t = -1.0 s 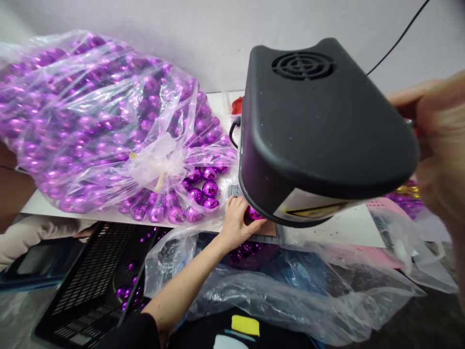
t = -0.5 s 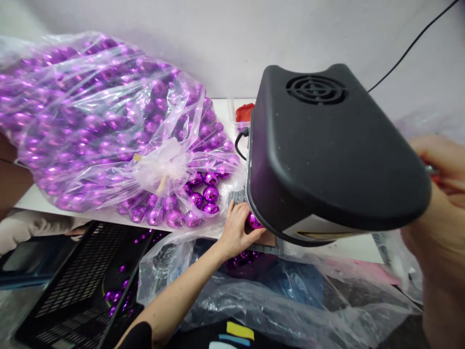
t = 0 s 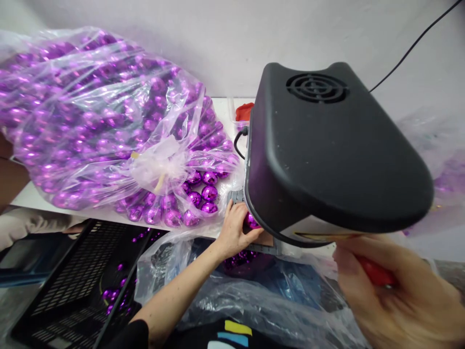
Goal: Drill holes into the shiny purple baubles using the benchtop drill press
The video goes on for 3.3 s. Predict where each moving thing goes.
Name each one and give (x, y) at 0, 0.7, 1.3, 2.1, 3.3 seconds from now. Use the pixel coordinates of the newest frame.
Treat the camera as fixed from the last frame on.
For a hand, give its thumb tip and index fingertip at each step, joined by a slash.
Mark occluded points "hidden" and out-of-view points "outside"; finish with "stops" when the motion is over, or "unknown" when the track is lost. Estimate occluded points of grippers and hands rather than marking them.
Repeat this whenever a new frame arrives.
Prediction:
red drill press feed handle: (392, 232) (358, 276) (351, 276) (312, 254) (420, 164)

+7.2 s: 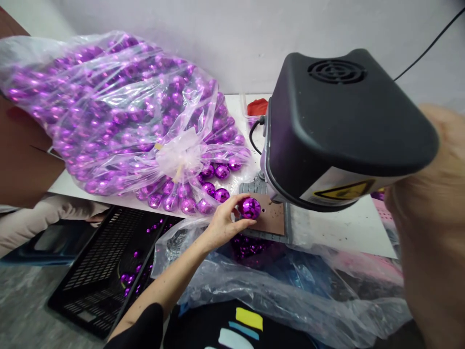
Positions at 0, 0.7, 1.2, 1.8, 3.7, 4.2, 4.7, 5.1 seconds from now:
red drill press feed handle: hidden hidden hidden hidden hidden hidden (348, 246) (321, 231)
shiny purple bauble: (250, 208) (268, 210) stops
left hand: (255, 220)/(251, 196) (271, 219)/(269, 201) (273, 218)/(268, 200) (275, 217)/(270, 203) (278, 220)/(270, 200) stops

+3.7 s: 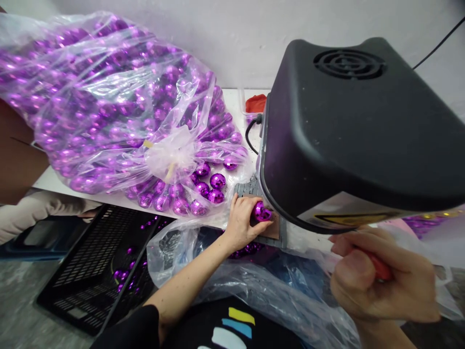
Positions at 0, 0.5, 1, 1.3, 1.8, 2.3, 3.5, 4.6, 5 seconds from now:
red drill press feed handle: hidden hidden (343, 257) (316, 239) outside (457, 150) (455, 148) (395, 262) (363, 266)
shiny purple bauble: (262, 211) (262, 211) (261, 211) (262, 212) (256, 228) hidden hidden hidden hidden
shiny purple bauble: (218, 181) (218, 181) (218, 181) (218, 181) (218, 181) (217, 182) (258, 212) (261, 211) (261, 211)
left hand: (272, 223)/(265, 203) (272, 223)/(264, 203) (272, 224)/(263, 203) (270, 222)/(263, 202) (265, 243)/(261, 216) (223, 184)/(227, 174) (260, 218)/(258, 202) (271, 224)/(265, 204) (271, 224)/(266, 207)

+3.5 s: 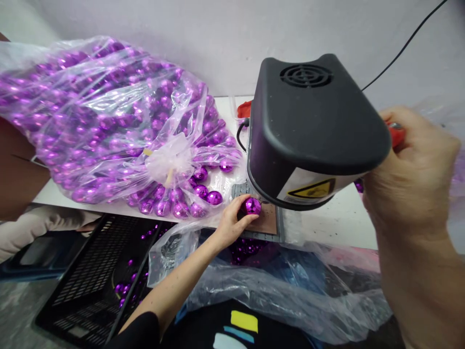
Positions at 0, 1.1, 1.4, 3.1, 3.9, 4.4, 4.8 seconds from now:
red drill press feed handle: (396, 136) (367, 235) (346, 245) hidden hidden (401, 135) (399, 136)
shiny purple bauble: (252, 207) (257, 210) (257, 210) (243, 259) hidden hidden hidden
shiny purple bauble: (214, 198) (214, 198) (214, 198) (214, 198) (225, 197) (251, 208) (258, 209)
left hand: (257, 215)/(254, 200) (268, 220)/(261, 202) (268, 221)/(263, 205) (249, 268)/(250, 231) (232, 204)/(225, 185) (258, 216)/(253, 200) (266, 218)/(261, 199)
right hand: (346, 124)/(346, 140) (328, 221)/(331, 210) (317, 228)/(317, 227) unknown

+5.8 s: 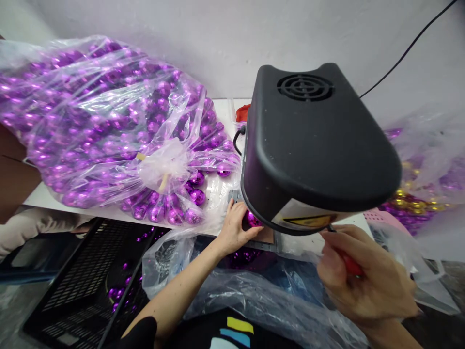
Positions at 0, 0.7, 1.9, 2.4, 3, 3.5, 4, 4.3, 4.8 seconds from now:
red drill press feed handle: (350, 264) (347, 267) (401, 216) (407, 152) (407, 152) (407, 156) (401, 156) stops
shiny purple bauble: (252, 219) (255, 217) (254, 218) (246, 264) hidden hidden hidden hidden hidden
shiny purple bauble: (198, 197) (198, 197) (198, 197) (198, 197) (204, 195) (217, 201) (231, 208) (240, 210) (249, 213)
left hand: (265, 229)/(259, 211) (265, 229)/(257, 207) (263, 227)/(258, 207) (241, 276)/(260, 249) (210, 198)/(209, 185) (210, 194)/(223, 196) (232, 207)/(233, 197) (243, 212)/(243, 203) (256, 222)/(254, 207)
right hand: (319, 244)/(318, 234) (314, 246)/(313, 246) (360, 202)/(352, 197) (353, 140)/(346, 155) (350, 139)/(346, 152) (351, 134)/(345, 152) (384, 127)/(348, 152) (371, 127)/(353, 154) (360, 130)/(356, 154)

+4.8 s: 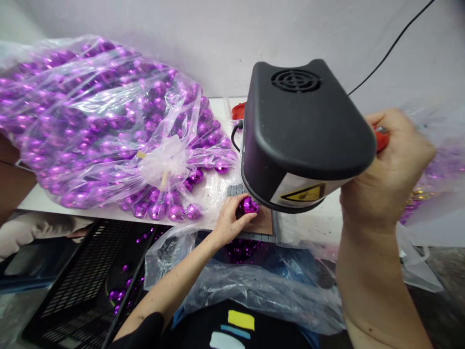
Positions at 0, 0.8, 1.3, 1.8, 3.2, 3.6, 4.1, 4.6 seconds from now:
red drill press feed handle: (381, 139) (392, 150) (362, 209) (342, 248) hidden (386, 136) stops
shiny purple bauble: (248, 207) (253, 209) (252, 209) (252, 211) (253, 209) (251, 223) hidden hidden
shiny purple bauble: (222, 168) (222, 168) (222, 168) (222, 168) (222, 168) (222, 168) (222, 168) (223, 182)
left hand: (255, 214)/(252, 201) (262, 221)/(256, 201) (262, 221)/(258, 201) (264, 219)/(260, 204) (263, 220)/(257, 201) (259, 234)/(256, 210) (227, 190)/(232, 182) (227, 183)/(227, 172)
right hand: (346, 118)/(344, 142) (349, 134)/(342, 144) unknown

